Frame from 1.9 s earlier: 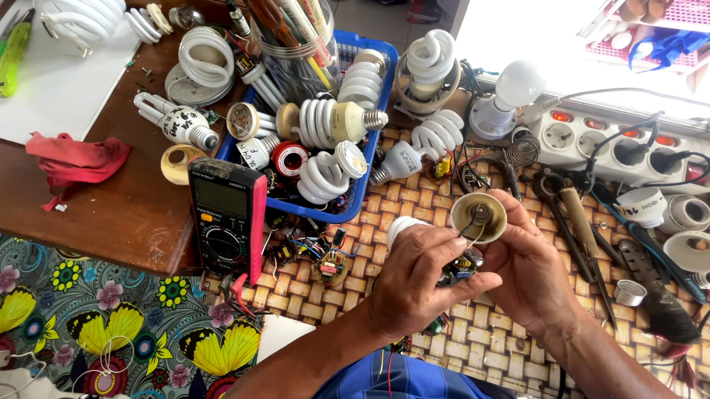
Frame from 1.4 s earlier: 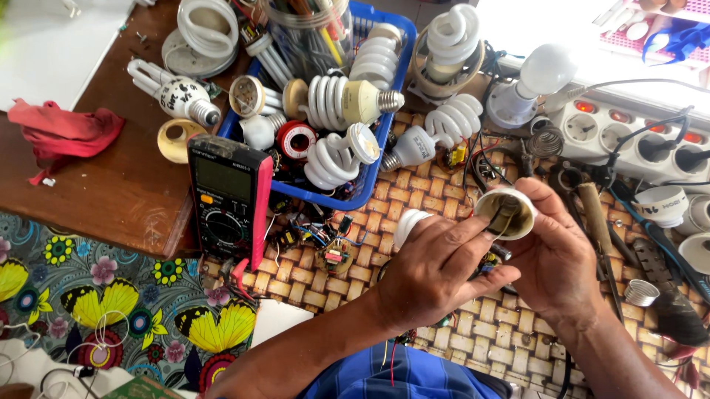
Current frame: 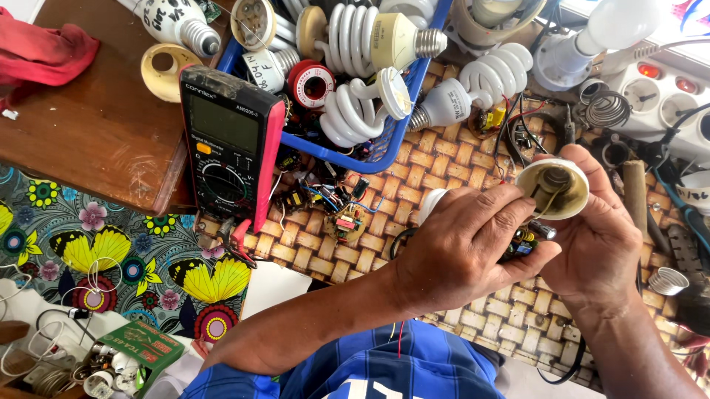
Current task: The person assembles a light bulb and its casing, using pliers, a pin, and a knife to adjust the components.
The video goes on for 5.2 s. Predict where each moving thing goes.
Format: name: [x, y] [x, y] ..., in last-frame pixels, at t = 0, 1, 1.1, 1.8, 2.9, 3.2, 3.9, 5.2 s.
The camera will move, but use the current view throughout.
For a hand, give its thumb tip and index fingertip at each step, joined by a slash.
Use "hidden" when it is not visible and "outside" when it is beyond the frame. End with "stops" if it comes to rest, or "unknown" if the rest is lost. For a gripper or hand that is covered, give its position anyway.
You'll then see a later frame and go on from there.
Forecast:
white spiral bulb with circuit board: [472, 222] [458, 226] [458, 228] [463, 230] [464, 229] [464, 230] [457, 226] [508, 194]
white bulb casing with screw base: [552, 188] [559, 200] [565, 202] [563, 197] [555, 197] [554, 196] [545, 193] [536, 131]
left hand: [556, 247]/[531, 199] [558, 251]/[535, 198] [566, 254]/[536, 203] [570, 242]/[531, 207] [568, 239]/[529, 219] [565, 239]/[525, 221] [555, 227]/[520, 204] [570, 178]/[525, 108]
right hand: [573, 193]/[562, 156] [583, 188]/[559, 163] [588, 187]/[558, 163] [579, 177]/[548, 164] [569, 178]/[542, 172] [570, 179]/[545, 174] [567, 183]/[535, 161] [513, 233]/[550, 164]

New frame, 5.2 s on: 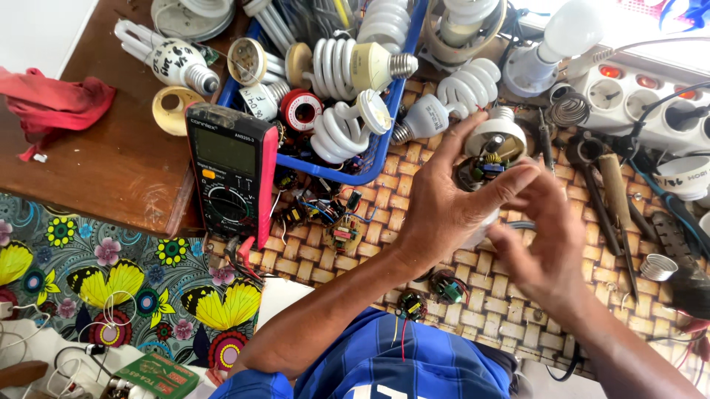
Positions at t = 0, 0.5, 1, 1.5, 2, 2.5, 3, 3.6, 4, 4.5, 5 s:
white spiral bulb with circuit board: [479, 194] [493, 204] [502, 211] [509, 207] [522, 210] [522, 213] [521, 211] [517, 211] [517, 208] [516, 205] [495, 206]
white bulb casing with screw base: [496, 136] [513, 132] [498, 136] [494, 137] [504, 142] [504, 147] [498, 150] [494, 153] [491, 155] [488, 154] [478, 153]
left hand: [524, 174]/[488, 118] [490, 125]/[496, 130] [482, 116]/[498, 125] [480, 109]/[513, 133] [492, 116]/[521, 137] [491, 121]/[527, 148] [489, 125]/[514, 142] [484, 130]/[496, 139] [482, 133]/[492, 138] [473, 135]/[496, 142] [463, 148]/[482, 149]
right hand: [491, 229]/[518, 164] [493, 230]/[489, 179] [514, 233]/[500, 184] [492, 230]/[537, 164] [499, 231]/[545, 170] [500, 234]/[542, 175] [500, 234]/[543, 174] [501, 234]/[541, 173] [500, 229]/[539, 170] [500, 228]/[537, 163] [477, 237]/[528, 167]

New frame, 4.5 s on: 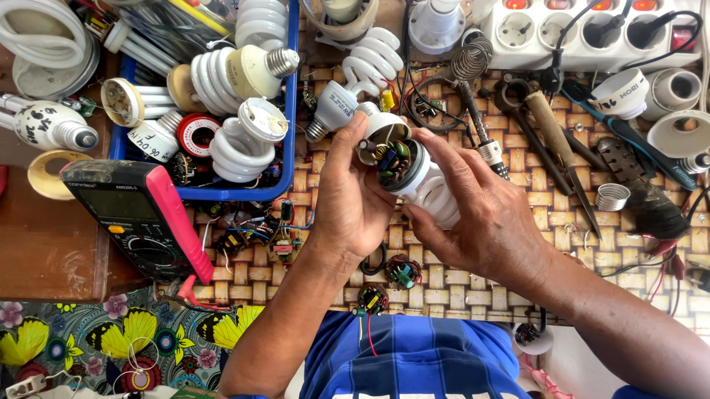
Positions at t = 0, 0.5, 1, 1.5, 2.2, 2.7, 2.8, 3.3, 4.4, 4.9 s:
white spiral bulb with circuit board: [420, 181] [404, 185] [409, 197] [381, 198] [341, 200] [319, 205] [315, 204] [310, 203] [313, 198] [314, 198]
white bulb casing with screw base: [383, 133] [372, 135] [381, 168] [379, 167] [376, 188] [380, 192] [380, 191] [382, 182] [389, 176] [392, 178]
black-handled needle-nose pliers: hidden hidden hidden [438, 220] [451, 193] [497, 144] [498, 141] [497, 158] [454, 163] [472, 179]
left hand: [358, 118]/[389, 118] [353, 135]/[376, 130] [388, 178]/[390, 151] [395, 177]/[380, 160] [399, 198]/[364, 156] [403, 200]/[369, 164] [400, 196]/[367, 166] [398, 186]/[363, 163] [400, 179]/[367, 158] [403, 180]/[370, 157]
right hand: [411, 208]/[422, 133] [395, 222]/[425, 137] [410, 210]/[414, 144] [450, 198]/[443, 163] [450, 209]/[474, 209] [537, 163]/[502, 155] [529, 168]/[540, 188] [480, 164]/[501, 172] [453, 172]/[487, 181] [460, 189]/[482, 197]

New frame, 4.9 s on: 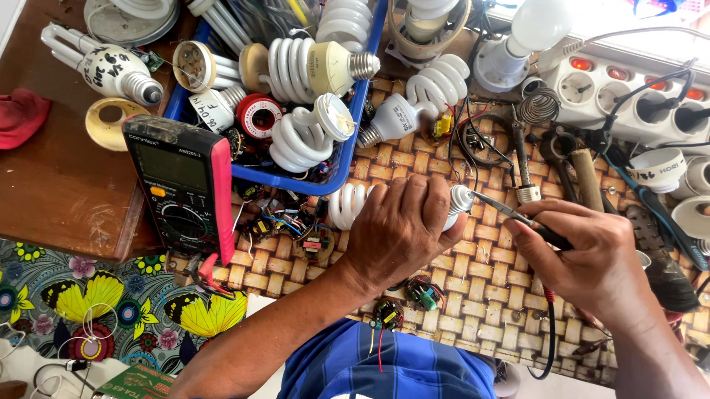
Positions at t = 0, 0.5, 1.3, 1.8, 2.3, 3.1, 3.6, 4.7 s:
white spiral bulb with circuit board: [372, 207] [370, 207] [368, 205] [368, 203] [385, 201] [443, 172] [452, 173] [485, 200]
white bulb casing with screw base: [455, 205] [456, 208] [451, 208] [443, 208] [453, 211] [525, 175] [525, 181] [578, 220]
black-handled needle-nose pliers: [526, 222] [513, 224] [500, 232] [511, 220] [487, 230] [513, 250] [513, 250] hidden
wooden-handled knife: [588, 188] [588, 188] [588, 188] [588, 188] [588, 188] [658, 208] [621, 201] [597, 235]
left hand: [466, 210]/[438, 180] [468, 218]/[438, 187] [466, 219]/[435, 182] [463, 212]/[432, 180] [475, 217]/[446, 180] [543, 183]/[524, 142] [543, 190]/[525, 151] [579, 232]/[567, 193]
right hand: [511, 229]/[528, 240] [522, 233]/[550, 269] [514, 234]/[536, 275] [529, 226]/[513, 272] [482, 257]/[500, 264] [601, 192]/[620, 185] [591, 206]/[610, 195] [663, 186]/[660, 185]

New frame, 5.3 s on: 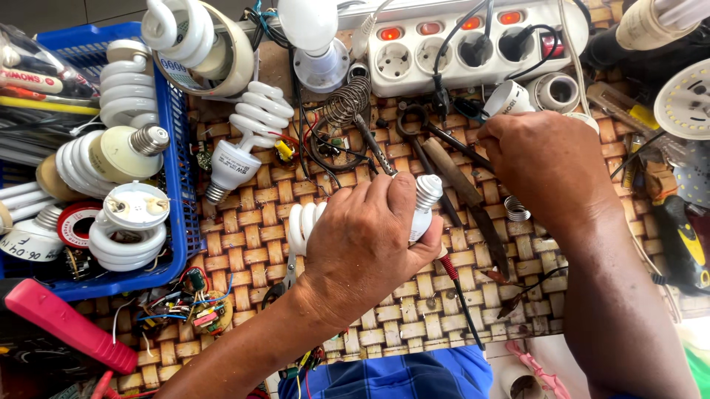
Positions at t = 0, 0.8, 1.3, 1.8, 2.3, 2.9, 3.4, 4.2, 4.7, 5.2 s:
white spiral bulb with circuit board: [327, 226] [302, 234] [295, 239] [296, 233] [289, 226] [289, 224] [283, 222] [270, 207] [266, 216] [266, 216]
white bulb casing with screw base: [423, 207] [394, 219] [389, 236] [383, 232] [379, 226] [383, 229] [384, 228] [383, 232] [383, 241] [382, 242]
small metal pin: hidden [453, 177] [437, 199] [401, 203] [403, 197] [402, 214] [400, 214] hidden hidden hidden
left hand: [437, 217]/[403, 192] [409, 229]/[373, 192] [406, 244]/[368, 214] [399, 241]/[365, 209] [394, 231]/[362, 200] [394, 236]/[367, 203] [387, 230]/[366, 204] [368, 205]/[366, 208] [368, 213]/[366, 216] [363, 215]/[366, 218]
right hand: [485, 136]/[485, 140] [459, 173]/[454, 181] [442, 195]/[438, 204] [419, 203]/[401, 198] [419, 201]/[422, 194] [409, 229]/[408, 212] [413, 218]/[405, 216] [422, 225]/[419, 225] [420, 232]/[409, 229] [421, 229]/[414, 231]

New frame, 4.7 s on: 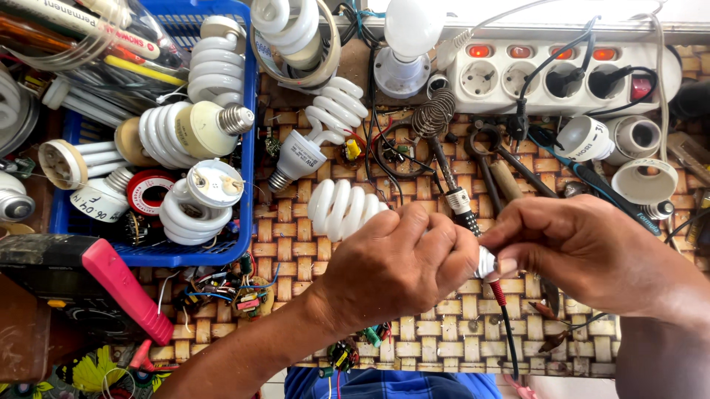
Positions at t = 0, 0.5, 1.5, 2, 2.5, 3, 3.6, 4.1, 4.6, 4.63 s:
white spiral bulb with circuit board: [355, 216] [354, 216] [269, 236] [268, 237] [277, 239] [282, 249] [336, 290] [337, 271] [331, 282] [330, 282]
white bulb casing with screw base: [477, 262] [474, 263] [342, 254] [343, 247] [363, 254] [299, 222] [356, 219] [374, 205] [362, 216] [362, 216]
black-handled needle-nose pliers: hidden hidden [413, 267] [463, 257] [426, 237] [410, 249] [408, 279] stops
left hand: [464, 231]/[460, 234] [458, 232]/[458, 235] [371, 253]/[341, 222] [368, 247]/[338, 216] [387, 259]/[356, 222] [332, 238]/[317, 222] [377, 248]/[385, 214] [326, 193]/[366, 198] [293, 211]/[348, 200] [289, 212]/[343, 199]
right hand: [498, 256]/[481, 251] [495, 252]/[484, 252] [421, 266]/[420, 253] [524, 229]/[418, 250] [428, 258]/[411, 204] [408, 268]/[401, 224] [388, 212]/[365, 185] [393, 182]/[382, 168] [387, 190]/[375, 175] [387, 190]/[375, 176]

